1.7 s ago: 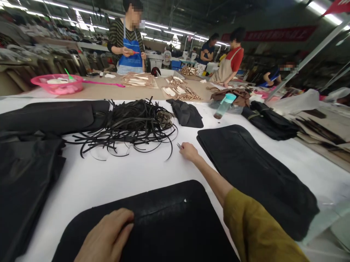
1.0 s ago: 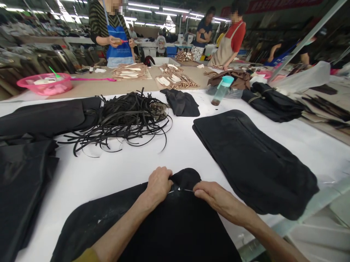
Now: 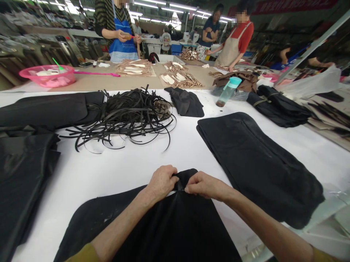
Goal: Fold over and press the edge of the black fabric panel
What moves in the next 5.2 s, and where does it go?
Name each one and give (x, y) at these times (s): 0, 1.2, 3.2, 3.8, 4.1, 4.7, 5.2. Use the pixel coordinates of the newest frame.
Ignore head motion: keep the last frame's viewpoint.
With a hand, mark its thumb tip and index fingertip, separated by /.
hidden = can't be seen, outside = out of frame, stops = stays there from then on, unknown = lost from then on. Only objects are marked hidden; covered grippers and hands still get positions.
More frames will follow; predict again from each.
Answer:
pink-handled thread snips: (187, 189) (195, 161) stops
black fabric panel with slit: (159, 226) (149, 240) stops
thin black strip: hidden hidden (131, 195) (142, 212) (142, 217) (137, 213) (145, 212)
left hand: (176, 178)/(176, 182) (139, 178)/(141, 180) (114, 208)/(120, 210) (93, 238)/(91, 249) (94, 240)/(88, 255) (91, 233)/(85, 246) (88, 232)/(88, 242)
right hand: (186, 190)/(193, 194) (194, 161)/(193, 160) (145, 187)/(148, 191) (184, 193)/(184, 199) (186, 197)/(188, 205) (184, 195)/(187, 202) (183, 195)/(189, 203)

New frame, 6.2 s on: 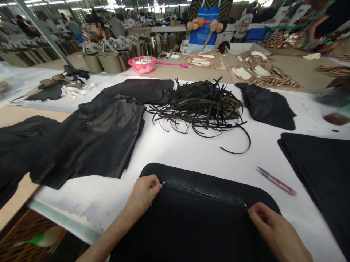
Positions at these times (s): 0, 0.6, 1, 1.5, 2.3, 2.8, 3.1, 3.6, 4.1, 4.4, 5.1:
thin black strip: (250, 142) (250, 142) (250, 142) (250, 142) (250, 142) (248, 147) (233, 159) (202, 184) (207, 190) (205, 190) (203, 189)
left hand: (161, 184)/(159, 191) (162, 186)/(166, 187) (176, 204)/(191, 197) (183, 209)/(200, 198) unknown
right hand: (250, 211)/(255, 223) (257, 211)/(263, 220) (236, 217)/(222, 203) (214, 216)/(205, 199) (269, 223)/(251, 214) (242, 156)/(233, 157) unknown

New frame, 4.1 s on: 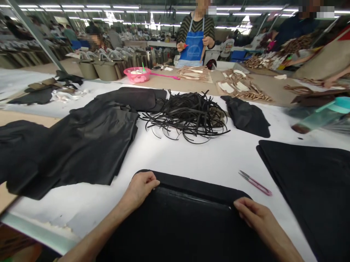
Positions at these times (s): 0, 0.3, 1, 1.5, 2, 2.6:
left hand: (158, 182)/(154, 188) (153, 183)/(153, 187) (151, 183)/(152, 188) (152, 183)/(154, 184) (150, 199)/(174, 190) (156, 197)/(180, 190)

